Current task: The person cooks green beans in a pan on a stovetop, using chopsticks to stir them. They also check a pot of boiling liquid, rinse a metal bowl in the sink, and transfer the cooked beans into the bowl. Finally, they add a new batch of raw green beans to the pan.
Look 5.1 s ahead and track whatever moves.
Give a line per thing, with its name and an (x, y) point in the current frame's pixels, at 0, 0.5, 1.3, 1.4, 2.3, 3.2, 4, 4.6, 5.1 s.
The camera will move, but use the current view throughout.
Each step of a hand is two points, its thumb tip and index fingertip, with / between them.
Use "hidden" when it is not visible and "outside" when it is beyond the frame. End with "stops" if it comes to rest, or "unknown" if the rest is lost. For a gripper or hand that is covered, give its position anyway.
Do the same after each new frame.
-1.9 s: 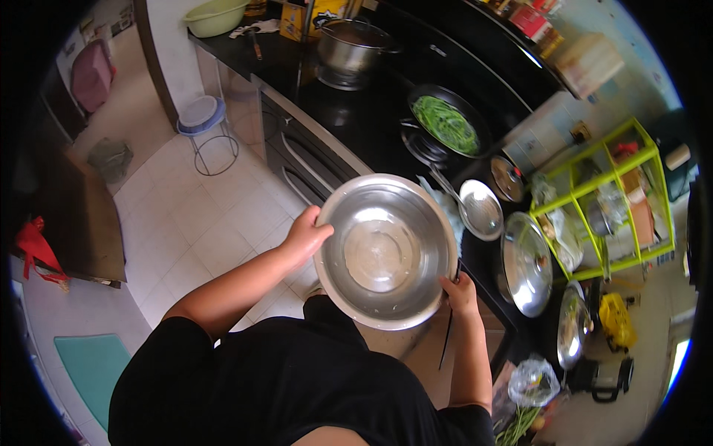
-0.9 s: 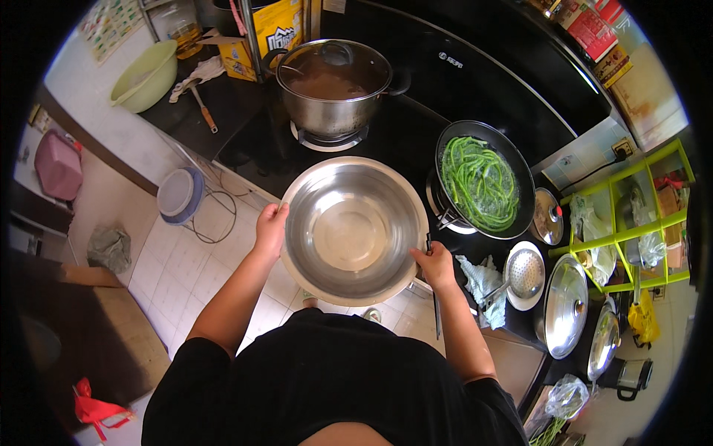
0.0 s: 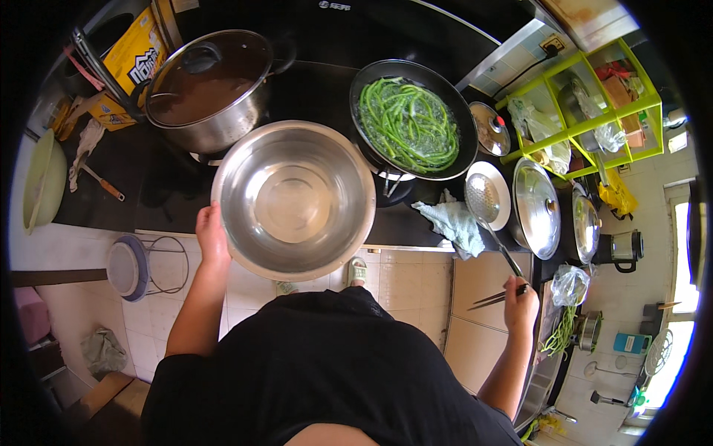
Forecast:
pair of black chopsticks: (497, 298) (504, 286) (511, 277) (508, 273) (560, 251) (519, 180) (485, 141) (477, 114) (512, 140)
metal slotted skimmer: (488, 217) (489, 213) (488, 215) (492, 218) (481, 152) (360, 88) (361, 99) (365, 105) (354, 104)
cooked green beans: (408, 124) (408, 124) (408, 124) (408, 124) (408, 124) (408, 124) (413, 128) (418, 128) (425, 130)
left hand: (212, 204)/(218, 207) (213, 220)/(219, 220) (338, 208)/(342, 203) (442, 218)/(445, 225) (487, 220)/(482, 202) (400, 168)/(393, 144) (396, 140)/(394, 142) (399, 145)/(395, 153) (375, 137)/(374, 142)
right hand: (508, 276)/(506, 285) (516, 278)/(517, 286) (510, 277)/(519, 282) (505, 278)/(516, 282) (580, 260)/(569, 260) (513, 183)/(519, 181) (492, 134)/(481, 139) (481, 107)/(471, 118) (518, 127)/(508, 134)

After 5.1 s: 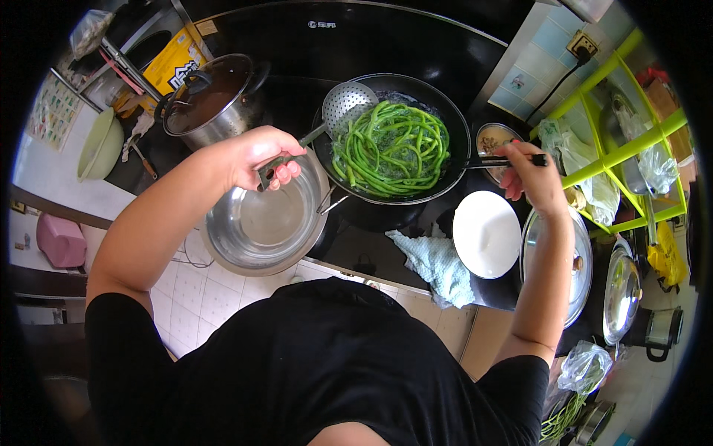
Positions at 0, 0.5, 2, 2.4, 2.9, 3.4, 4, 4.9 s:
pair of black chopsticks: (501, 162) (474, 157) (416, 83) (304, 114) (283, 216) (433, 180) (399, 133) (399, 189)
metal slotted skimmer: (332, 120) (340, 141) (307, 132) (198, 178) (191, 217) (199, 198) (196, 187) (194, 199)
cooked green beans: (390, 148) (393, 151) (367, 121) (273, 141) (252, 202) (258, 211) stops
left hand: (300, 151)/(302, 157) (308, 173)/(323, 177) (277, 139)/(316, 143) (179, 228)/(197, 220) (193, 281)/(205, 262) (192, 296)/(196, 264) (202, 303)/(199, 270) (201, 302)/(198, 271)
right hand: (509, 144)/(498, 154) (489, 142)/(476, 147) (420, 62)/(411, 67) (299, 102)/(296, 100) (284, 210)/(281, 205) (470, 159)/(457, 154) (454, 114)/(436, 123) (458, 182)/(440, 178)

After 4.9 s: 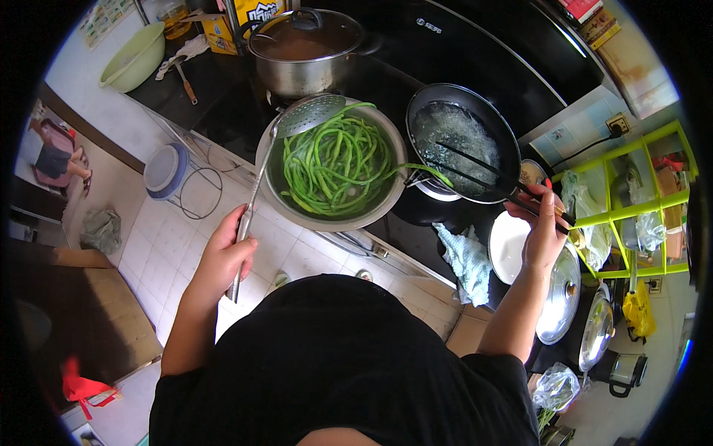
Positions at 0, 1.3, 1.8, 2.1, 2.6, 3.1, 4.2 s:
stainless steel bowl: (331, 165) (331, 165) (331, 165) (331, 165) (331, 165) (333, 165) (333, 269)
pair of black chopsticks: (498, 184) (381, 123) (355, 178) (374, 218) (472, 278) (389, 250) (346, 360)
metal slotted skimmer: (286, 125) (218, 137) (256, 119) (303, 127) (321, 138) (322, 149) (331, 246)
cooked green beans: (335, 163) (332, 163) (325, 166) (327, 170) (327, 170) (328, 172) (318, 275)
left hand: (254, 241)/(253, 206) (214, 260)/(212, 226) (221, 238)/(225, 201) (246, 224)/(250, 187) (257, 191)/(254, 171) (273, 160)/(270, 156) (270, 240)/(289, 224)
right hand: (546, 192)/(528, 186) (389, 120)/(391, 122) (360, 183)/(361, 182) (394, 237)/(390, 232) (484, 254)/(477, 261) (392, 203)/(397, 220) (365, 333)/(365, 342)

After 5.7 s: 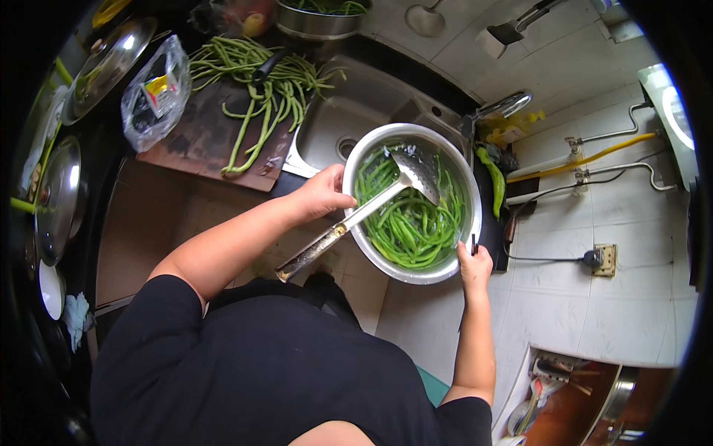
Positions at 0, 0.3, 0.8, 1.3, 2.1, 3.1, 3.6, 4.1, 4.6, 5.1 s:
stainless steel bowl: (411, 203) (396, 151) (369, 151) (373, 151) (369, 141) stops
pair of black chopsticks: (468, 281) (454, 180) (424, 165) (439, 175) (460, 189) (451, 178) (431, 111) (261, 33) (248, 36) (236, 40)
metal slotted skimmer: (401, 184) (376, 142) (353, 146) (357, 141) (355, 142) (367, 144) (355, 154) stops
cooked green beans: (410, 214) (390, 160) (367, 162) (368, 163) (377, 151) (369, 160) stops
bunch of raw long beans: (262, 84) (262, 84) (262, 84) (262, 84) (262, 84) (262, 84) (262, 84) (262, 84) (256, 71) (233, 71)
left hand: (356, 202)/(358, 180) (350, 153)/(345, 140) (334, 155)/(328, 147) (345, 164)/(331, 166) (336, 165)/(332, 152) (340, 168)/(344, 149) (224, 120)/(226, 118) (228, 82)/(235, 90) (246, 58)/(253, 60) (221, 59)/(243, 58)
right hand: (459, 244)/(466, 255) (439, 180)/(449, 190) (410, 170)/(420, 177) (415, 172)/(423, 175) (442, 188)/(444, 193) (434, 181)/(437, 183) (424, 127)/(424, 126) (269, 43)/(273, 40) (267, 59)/(271, 66) (237, 59)/(246, 62)

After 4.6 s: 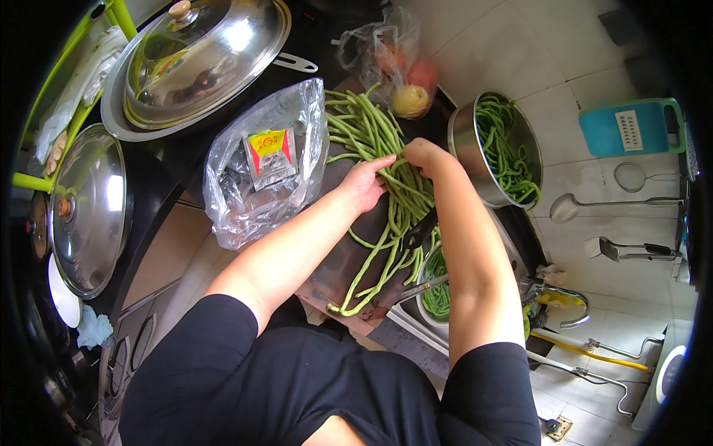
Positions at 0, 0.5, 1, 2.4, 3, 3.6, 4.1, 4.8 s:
pair of black chopsticks: (417, 158) (403, 158) (419, 167) (439, 338) (363, 277) (355, 274) stops
bunch of raw long beans: (390, 167) (375, 179) (374, 186) outside (119, 439) (121, 426) (122, 435) (116, 433)
left hand: (392, 158)/(396, 157) (372, 161)/(394, 163) (367, 163)/(411, 158) unknown
right hand: (405, 154)/(405, 162) (391, 172)/(396, 174) (398, 175)/(411, 176) (454, 367)/(456, 359) (352, 326)/(343, 313) (140, 426)/(143, 425) outside (162, 444)/outside

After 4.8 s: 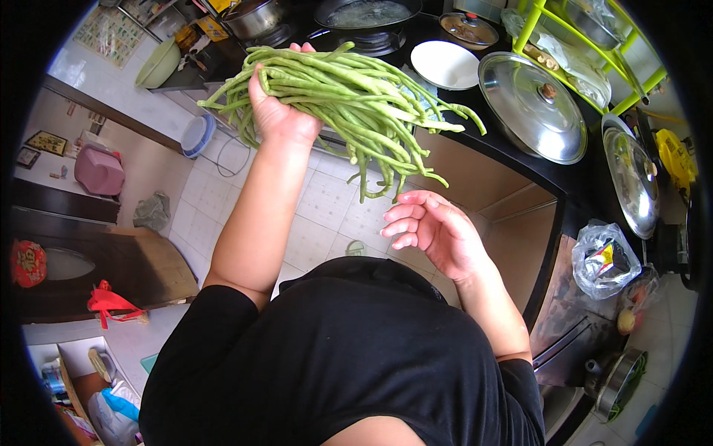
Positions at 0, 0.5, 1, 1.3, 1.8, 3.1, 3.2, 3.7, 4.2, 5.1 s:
bunch of raw long beans: (332, 100) (350, 105) (346, 116) (350, 121) (354, 122) (365, 121) (365, 122) (379, 133) (387, 149) (404, 140)
left hand: (255, 65)/(289, 48) (277, 64)/(316, 49) (269, 74)/(305, 60) (275, 78)/(312, 65) (287, 84)/(324, 72) (327, 79)/(359, 76) (329, 80)/(361, 78) (330, 83)/(361, 81) (327, 87)/(360, 82) (437, 169)/(447, 152)
right hand: (432, 197)/(402, 200) (434, 169)/(428, 158) (426, 165)/(422, 151) (421, 155)/(426, 138) (421, 149)/(428, 139) (429, 182)/(430, 181) (430, 183)/(429, 184) (439, 198)/(432, 192) (560, 243)/(566, 235) (423, 241)/(475, 140)

